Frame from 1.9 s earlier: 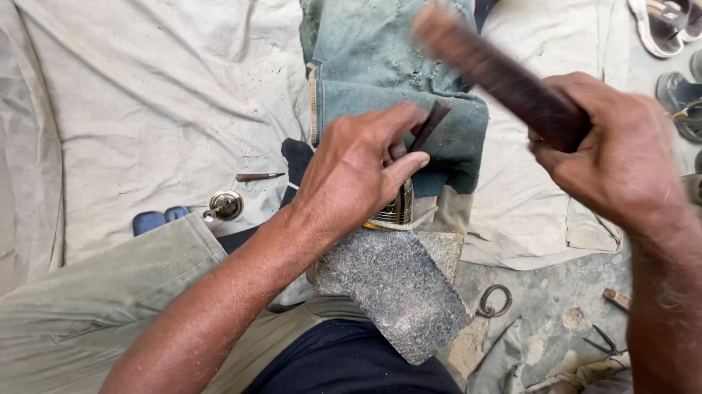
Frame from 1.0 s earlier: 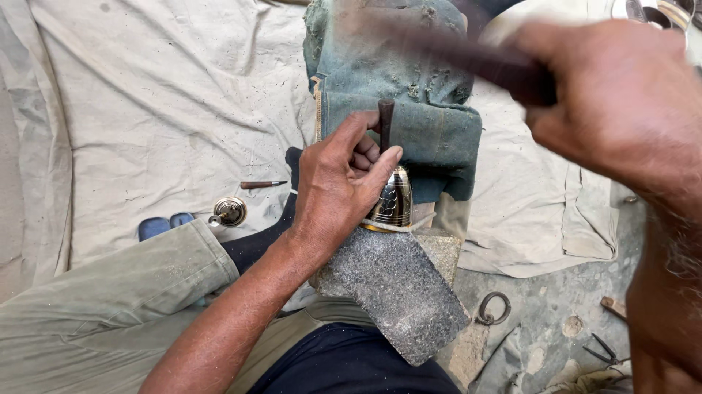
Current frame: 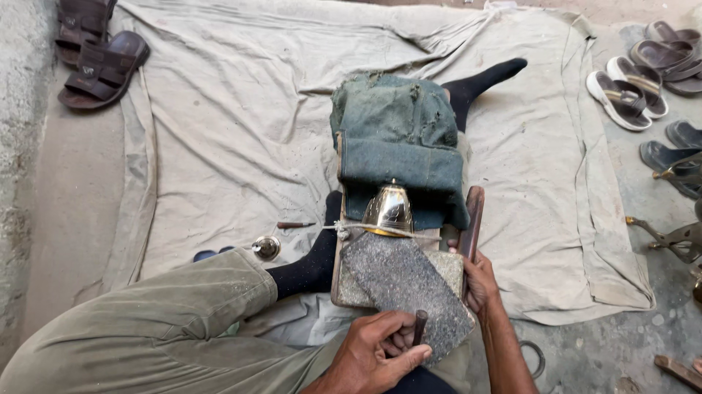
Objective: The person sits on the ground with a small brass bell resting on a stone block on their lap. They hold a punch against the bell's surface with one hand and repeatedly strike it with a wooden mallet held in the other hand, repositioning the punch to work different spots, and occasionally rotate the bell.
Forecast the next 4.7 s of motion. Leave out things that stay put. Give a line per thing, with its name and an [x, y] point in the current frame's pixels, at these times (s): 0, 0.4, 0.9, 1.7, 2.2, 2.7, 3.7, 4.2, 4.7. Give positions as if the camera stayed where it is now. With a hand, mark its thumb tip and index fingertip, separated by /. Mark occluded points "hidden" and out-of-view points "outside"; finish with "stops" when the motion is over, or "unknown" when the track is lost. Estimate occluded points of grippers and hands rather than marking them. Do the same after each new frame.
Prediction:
dark wooden mallet stick: [469, 235] [484, 243] [504, 248] [445, 132] [457, 147] [501, 133] [529, 212] [531, 237] [544, 305]
dark metal punch: [418, 332] [419, 344] [382, 190] [397, 183] [408, 180] [415, 181] [434, 206] [436, 214] [368, 186]
left hand: [425, 354]/[417, 330] [428, 366]/[419, 338] [395, 209]/[388, 193] [413, 200]/[398, 177] [418, 200]/[405, 171] [423, 206]/[416, 171] [432, 225]/[438, 192] [432, 229]/[451, 204] [381, 207]/[373, 185]
right hand: [446, 236]/[441, 226] [465, 239]/[460, 230] [483, 249]/[488, 237] [505, 150]/[490, 122] [513, 163]/[494, 142] [533, 179]/[534, 162] [538, 234]/[549, 221] [530, 260]/[535, 250] [486, 304]/[505, 300]

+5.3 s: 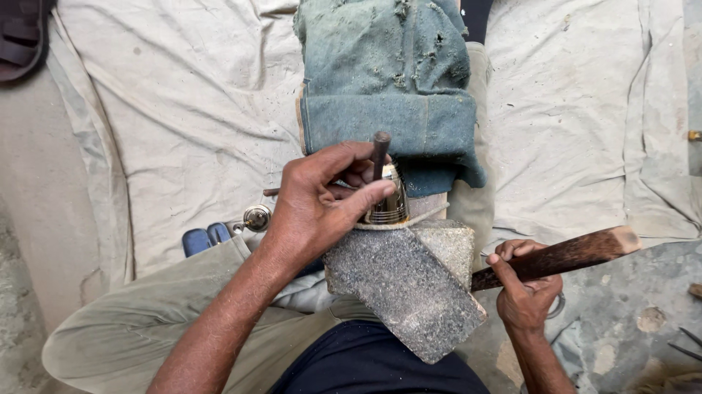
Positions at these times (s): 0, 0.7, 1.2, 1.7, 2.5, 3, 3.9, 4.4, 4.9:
dark wooden mallet stick: [552, 259] [564, 153] [512, 151] [496, 248] [510, 221] [567, 158] [461, 123] [491, 149] [521, 233]
dark metal punch: [378, 164] [392, 177] [423, 176] [440, 203] [436, 193] [425, 177] [372, 181] [376, 176] [445, 187]
left hand: [389, 189]/[384, 152] [403, 192]/[393, 158] [415, 198]/[423, 165] [423, 195]/[453, 182] [422, 179]/[457, 173] [416, 199]/[433, 157] [390, 189]/[370, 166] [398, 186]/[382, 162] [433, 188]/[453, 175]
right hand: [491, 259]/[512, 253] [494, 206]/[510, 185] [503, 216]/[518, 201] [470, 279]/[478, 272] [472, 261]/[486, 244] [501, 218]/[512, 201] [531, 170]/[528, 122] [538, 190]/[548, 143] [477, 260]/[491, 245]

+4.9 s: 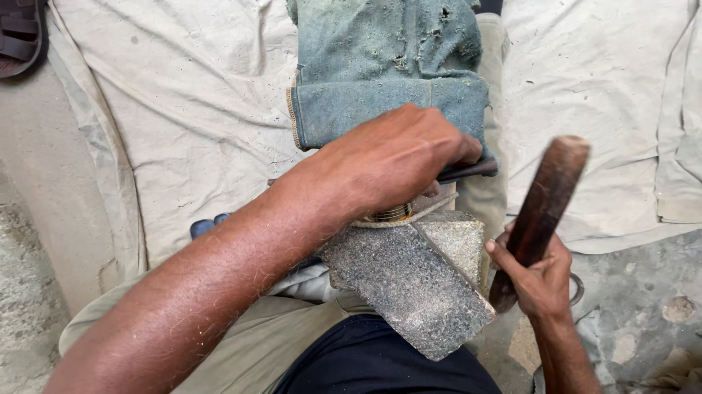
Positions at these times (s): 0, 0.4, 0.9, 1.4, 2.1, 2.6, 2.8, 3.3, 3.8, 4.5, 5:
dark wooden mallet stick: [541, 217] [540, 238] [513, 238] [534, 204] [518, 109] [463, 73] [500, 107] [564, 171] [545, 212] [585, 231] [609, 227]
dark metal punch: [455, 172] [457, 190] [460, 206] [455, 176] [416, 141] [381, 143] [380, 151] [459, 163] [459, 187] [466, 207] [454, 183]
left hand: [442, 172]/[464, 158] [445, 175]/[476, 178] [461, 187]/[461, 199] [438, 181]/[466, 163] [420, 164]/[419, 118] [402, 160]/[378, 144] [402, 162]/[380, 146] [439, 181]/[467, 144] [444, 177]/[466, 174] [455, 190]/[468, 195] [436, 180]/[452, 171]
right hand: [491, 245]/[507, 230] [492, 249]/[502, 247] [483, 246]/[499, 236] [502, 243]/[515, 233] [555, 156]/[544, 98] [506, 107]/[484, 54] [566, 140]/[559, 69] [507, 218]/[527, 193] [503, 227]/[518, 224] [504, 222]/[520, 223] [534, 225]/[548, 223]

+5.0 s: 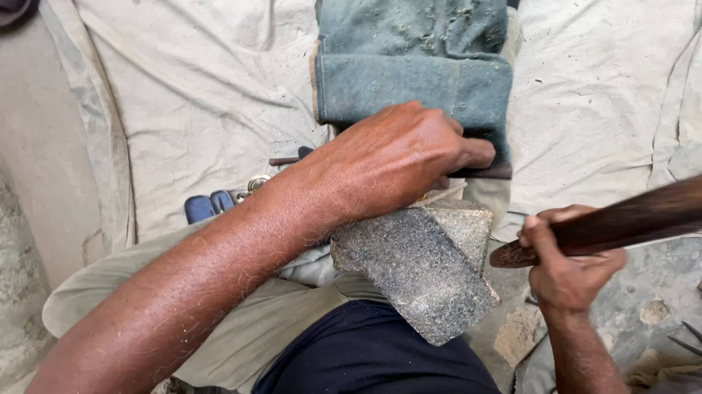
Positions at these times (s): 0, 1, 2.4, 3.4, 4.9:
dark wooden mallet stick: [609, 227] [574, 130] [552, 247] [520, 88] [610, 71]
dark metal punch: [468, 173] [442, 143] [473, 196] [396, 148] [384, 141]
left hand: [450, 168]/[467, 161] [438, 167]/[443, 127] [445, 186]/[472, 184] [411, 167]/[396, 136] [404, 159]/[383, 126]
right hand: [536, 221]/[549, 220] [583, 184]/[609, 168] [506, 225]/[529, 223] [590, 140]/[568, 75] [573, 132]/[602, 65]

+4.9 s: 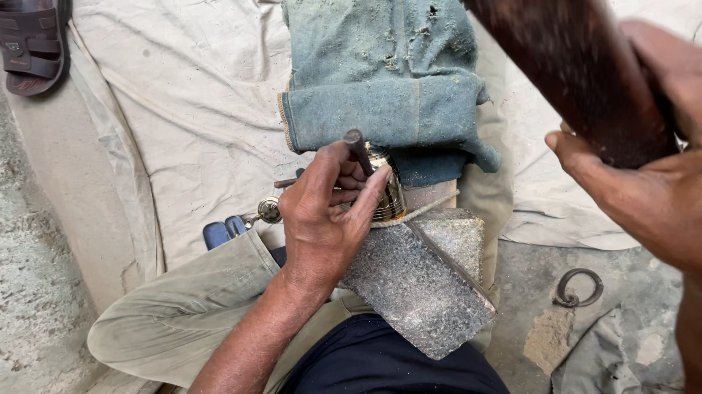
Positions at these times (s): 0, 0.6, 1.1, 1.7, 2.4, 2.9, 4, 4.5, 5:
dark wooden mallet stick: [576, 66] [515, 68] [574, 110] [528, 208] [583, 203] [566, 99] [465, 115] [608, 116] [584, 146]
dark metal punch: [363, 159] [375, 153] [393, 133] [452, 176] [451, 179] [424, 141] [365, 167] [421, 138] [431, 150]
left hand: [386, 174]/[360, 145] [393, 168]/[370, 154] [399, 165]/[390, 125] [443, 173]/[464, 168] [441, 166]/[456, 164] [422, 170]/[428, 121] [385, 165]/[359, 149] [420, 166]/[424, 121] [419, 179]/[431, 135]
right hand: [551, 130]/[565, 61] [561, 142]/[517, 82] [525, 178]/[537, 152] [495, 226]/[507, 211] [505, 227]/[516, 215] [552, 181]/[552, 157] [546, 126]/[534, 54] [536, 167]/[550, 142] [528, 210]/[539, 203]

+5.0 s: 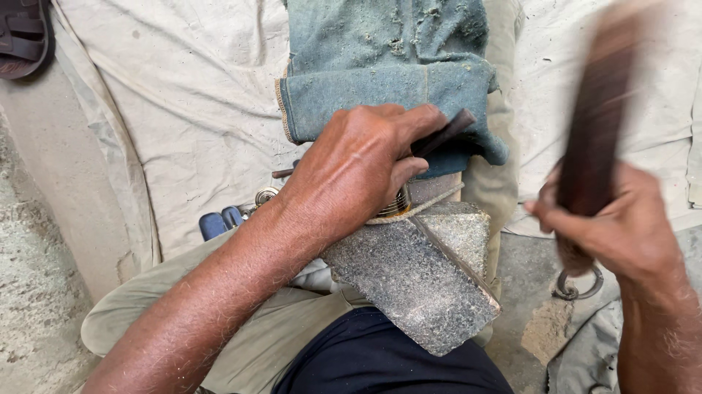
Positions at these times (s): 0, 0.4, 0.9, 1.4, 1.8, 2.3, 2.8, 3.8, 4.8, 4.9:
dark wooden mallet stick: [595, 137] [569, 192] [610, 148] [612, 109] [566, 133] [599, 150] [546, 195] [640, 129] outside [460, 40]
dark metal punch: [437, 140] [454, 161] [434, 116] [442, 118] [451, 126] [456, 143] [463, 171] [448, 134] [376, 112] [374, 115]
left hand: [422, 171]/[436, 124] [433, 174]/[472, 137] [427, 148]/[438, 96] [432, 147]/[446, 98] [432, 148]/[453, 108] [437, 167]/[473, 115] [454, 176]/[492, 151] [434, 162]/[462, 109] [397, 131]/[369, 110] [396, 135]/[369, 119]
right hand: [534, 203]/[545, 196] [505, 236]/[515, 227] [524, 204]/[550, 176] [536, 180]/[546, 146] [532, 201]/[532, 169] [531, 202]/[542, 179] [520, 209]/[537, 201] [555, 188]/[574, 163] [540, 41]/[542, 15] [559, 56]/[551, 19]

